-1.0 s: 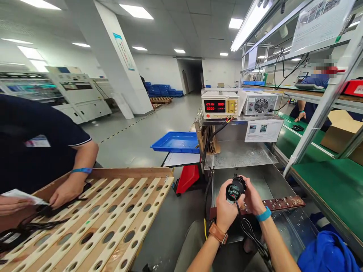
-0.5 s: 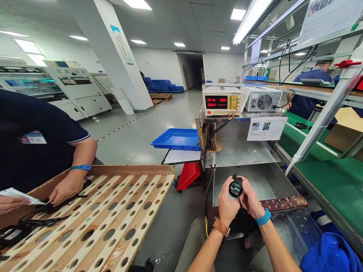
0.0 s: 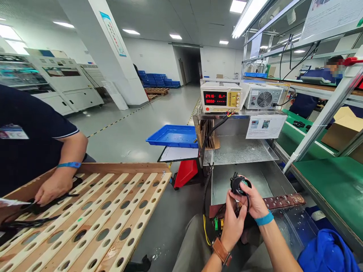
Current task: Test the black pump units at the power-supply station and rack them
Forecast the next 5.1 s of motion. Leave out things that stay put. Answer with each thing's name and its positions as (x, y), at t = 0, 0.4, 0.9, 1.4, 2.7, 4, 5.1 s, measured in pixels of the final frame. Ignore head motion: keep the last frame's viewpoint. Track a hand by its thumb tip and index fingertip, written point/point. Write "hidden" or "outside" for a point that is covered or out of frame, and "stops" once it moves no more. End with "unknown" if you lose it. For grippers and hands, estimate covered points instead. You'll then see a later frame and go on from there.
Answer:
black pump with cable: (242, 186) (242, 181) (240, 179) (239, 182) (239, 181) (240, 182) (242, 176)
left hand: (244, 206)/(232, 188) (259, 256)/(263, 250) (233, 188)/(235, 187) (235, 183)/(234, 185) (238, 187)/(235, 196) (238, 187)/(235, 194) (246, 183)/(242, 177)
right hand: (241, 184)/(240, 177) (240, 178)/(238, 178) (237, 178)/(238, 175) (236, 183)/(238, 181) (237, 181)/(238, 181) (236, 183)/(237, 181) (247, 170)/(241, 181)

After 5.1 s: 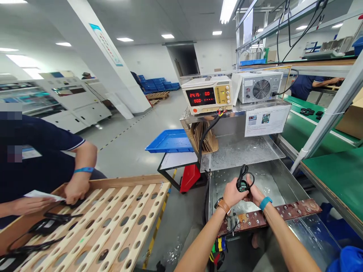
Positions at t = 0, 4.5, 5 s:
black pump with cable: (243, 184) outside hidden
left hand: (247, 192)/(242, 185) outside unknown

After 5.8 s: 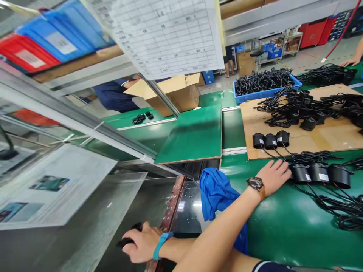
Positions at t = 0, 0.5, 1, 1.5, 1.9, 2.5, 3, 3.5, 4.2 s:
black pump with cable: (301, 173) (282, 193) outside outside outside outside outside outside outside
black pump head cover: (130, 235) (132, 233) outside outside outside hidden hidden hidden hidden
left hand: (282, 177)/(288, 172) (279, 192)/(282, 185) outside outside outside outside outside outside outside
right hand: (120, 254)/(121, 238) (124, 248)/(128, 236) unknown

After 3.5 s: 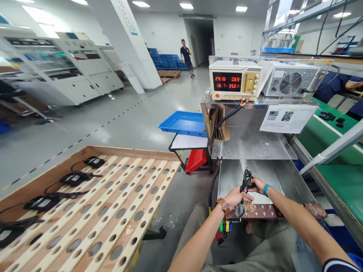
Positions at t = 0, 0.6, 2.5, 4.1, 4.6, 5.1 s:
black pump with cable: (250, 183) (250, 180) (251, 180) (250, 177) (249, 174) (250, 173)
left hand: (251, 192)/(247, 192) (249, 192)/(247, 191) (246, 191)/(243, 196) (245, 181)/(245, 175) (251, 178)/(250, 172) (252, 178)/(251, 168)
right hand: (249, 183)/(247, 179) (249, 180)/(248, 176) (248, 180)/(248, 177) (248, 175)/(247, 175) unknown

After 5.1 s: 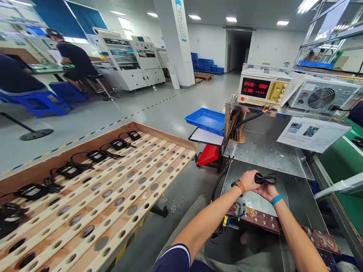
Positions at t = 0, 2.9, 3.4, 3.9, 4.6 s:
black pump with cable: (258, 179) (6, 207) hidden hidden hidden
left hand: (259, 184)/(260, 175) outside unknown

